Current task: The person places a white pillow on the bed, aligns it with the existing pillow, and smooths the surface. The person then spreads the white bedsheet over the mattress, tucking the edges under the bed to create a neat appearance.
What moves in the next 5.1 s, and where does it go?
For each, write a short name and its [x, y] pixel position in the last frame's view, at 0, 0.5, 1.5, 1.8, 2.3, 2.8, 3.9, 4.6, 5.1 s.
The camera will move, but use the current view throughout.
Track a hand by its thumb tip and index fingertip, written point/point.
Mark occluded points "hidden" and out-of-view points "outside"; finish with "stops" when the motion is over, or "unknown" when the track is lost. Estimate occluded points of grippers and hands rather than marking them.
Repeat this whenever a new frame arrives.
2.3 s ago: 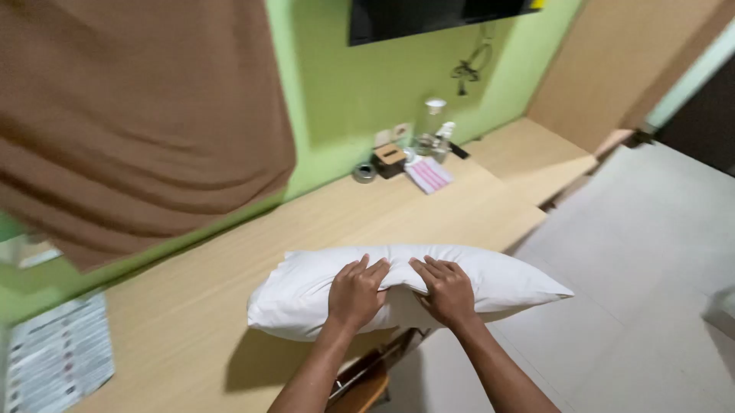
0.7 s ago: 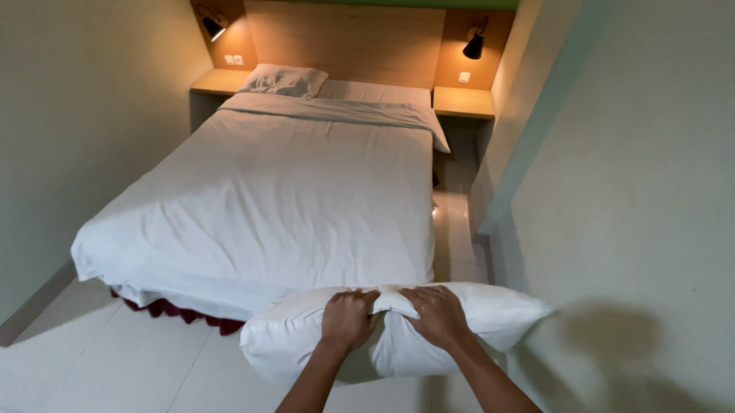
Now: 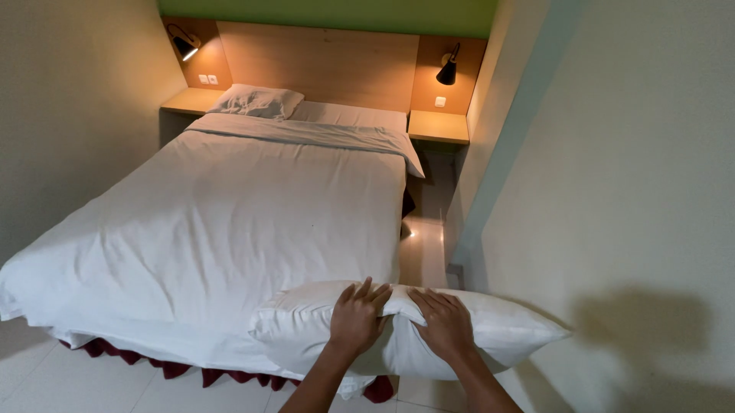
smooth white pillow: [400, 326] [410, 261] [391, 186] [385, 174] [382, 140] [381, 123] [370, 127] [370, 127] [367, 135]
left hand: [386, 317]/[389, 289] [402, 238]/[401, 216] [386, 151]/[383, 139] [381, 137]/[377, 129] [377, 109]/[375, 101] [377, 91]/[373, 85] [363, 95]/[361, 93] [366, 100]/[360, 93] [372, 115]/[365, 114]
right hand: [417, 323]/[411, 291] [424, 243]/[417, 217] [400, 157]/[394, 140] [394, 142]/[388, 128] [390, 111]/[384, 98] [388, 95]/[381, 84] [372, 98]/[369, 93] [370, 98]/[367, 92] [382, 111]/[377, 107]

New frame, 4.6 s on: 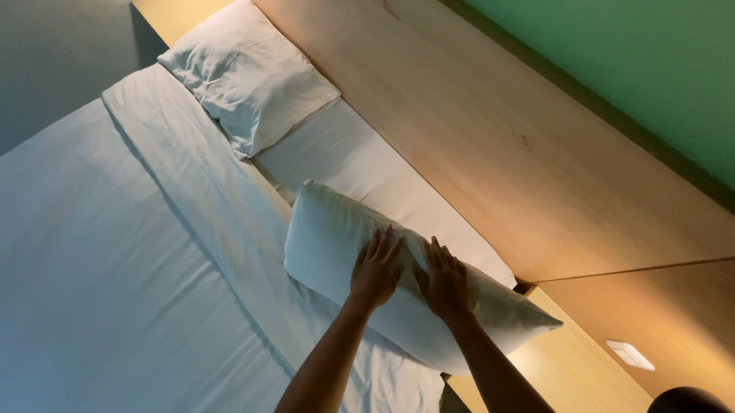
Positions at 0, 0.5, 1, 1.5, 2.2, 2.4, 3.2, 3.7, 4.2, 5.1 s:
smooth white pillow: [409, 278] [412, 262] [412, 262] [412, 262] [420, 251] [417, 247] [417, 244] [417, 243] [411, 238] [400, 236]
left hand: [401, 268]/[401, 236] [400, 297]/[396, 270] [383, 289]/[373, 265] [357, 239]/[342, 224] [358, 230]/[343, 218] [357, 230]/[344, 219] [358, 229]/[343, 216] [360, 230]/[345, 217] [357, 222]/[341, 209] [370, 243]/[339, 233]
right hand: [415, 268]/[426, 239] [440, 291]/[444, 264] [427, 290]/[430, 263] [381, 259]/[385, 225] [363, 230]/[367, 198] [363, 230]/[367, 200] [365, 230]/[368, 202] [366, 230]/[370, 202] [367, 225]/[369, 195] [375, 230]/[373, 199]

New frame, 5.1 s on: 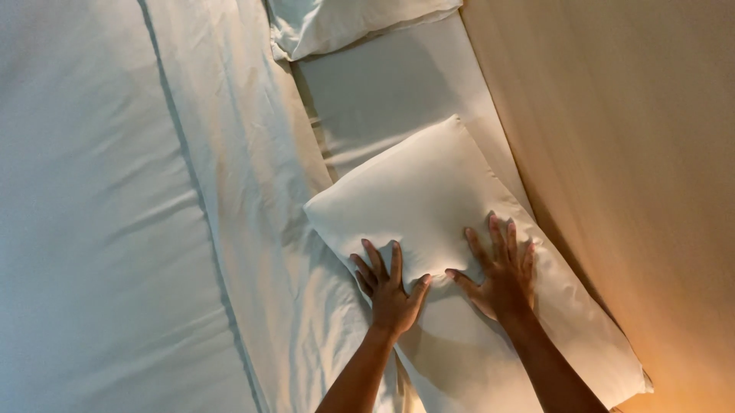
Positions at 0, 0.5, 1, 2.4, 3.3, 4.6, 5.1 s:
smooth white pillow: [471, 281] [469, 277] [475, 269] [476, 261] [450, 236] stops
left hand: [430, 280]/[395, 243] [419, 267]/[416, 247] [446, 257]/[449, 244] [448, 254]/[446, 237] [460, 243]/[452, 205] [437, 179]/[429, 147] [430, 191]/[419, 162]
right hand: [448, 275]/[469, 228] [459, 262]/[458, 238] [506, 260]/[503, 239] [505, 266]/[503, 250] [462, 248]/[476, 211] [438, 115]/[452, 74] [383, 138]/[378, 111]

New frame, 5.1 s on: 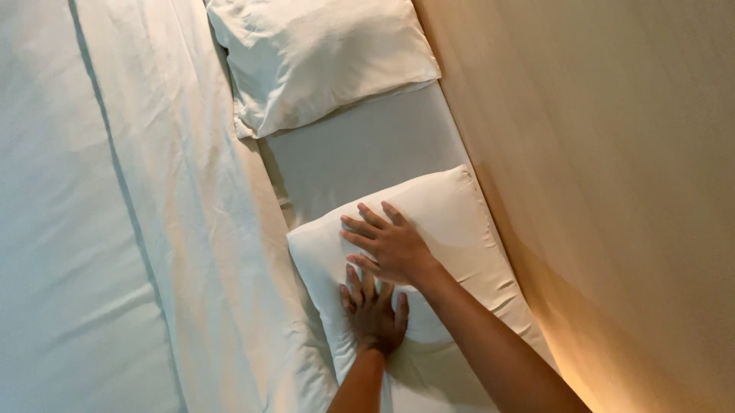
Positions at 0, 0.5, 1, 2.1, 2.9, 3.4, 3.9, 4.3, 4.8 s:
left hand: [402, 298]/[389, 270] [404, 300]/[392, 269] [404, 296]/[394, 265] [397, 298]/[374, 265] [407, 316]/[380, 280] [490, 401]/[488, 359] outside outside outside
right hand: [351, 260]/[344, 231] [432, 210]/[449, 180] [405, 266]/[412, 229] [410, 263]/[417, 227] [422, 325]/[436, 285] [508, 412]/[530, 378] outside outside outside

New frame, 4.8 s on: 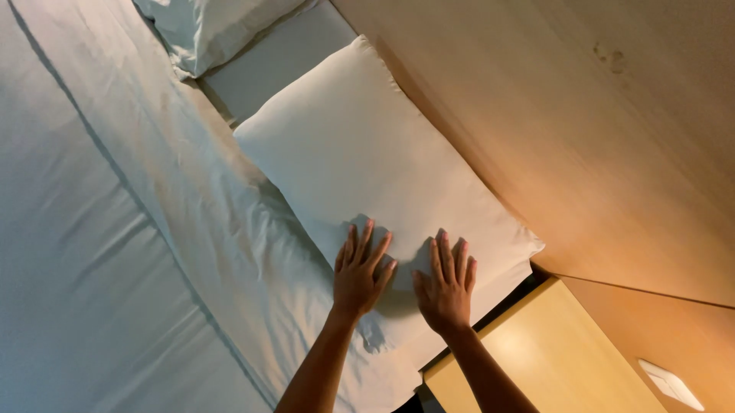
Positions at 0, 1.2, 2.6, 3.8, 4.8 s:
left hand: [394, 262]/[388, 231] [381, 276]/[358, 245] [322, 110]/[297, 91] [316, 113]/[290, 89] [314, 114]/[293, 95]
right hand: [415, 274]/[435, 239] [384, 279]/[388, 244] [333, 135]/[337, 93] [308, 109]/[297, 90] [321, 85]/[315, 57]

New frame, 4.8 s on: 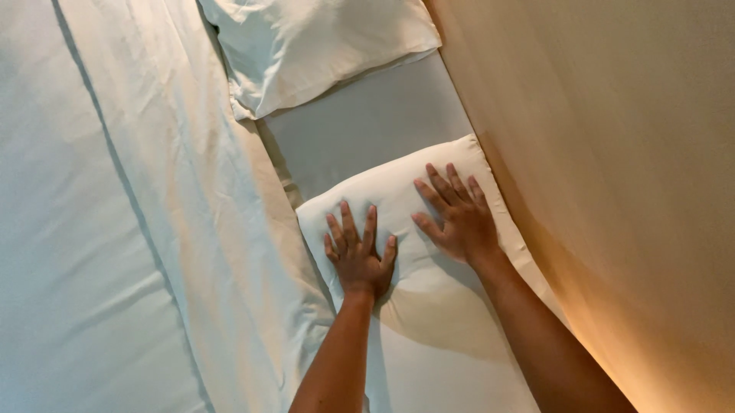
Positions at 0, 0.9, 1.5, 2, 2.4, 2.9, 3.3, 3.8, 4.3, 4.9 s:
left hand: [392, 239]/[372, 208] [390, 239]/[372, 209] [400, 269]/[381, 239] outside/[456, 396] outside outside outside outside outside outside
right hand: [416, 218]/[417, 179] [398, 230]/[406, 190] [428, 321]/[437, 282] outside/[494, 386] outside outside outside outside outside outside

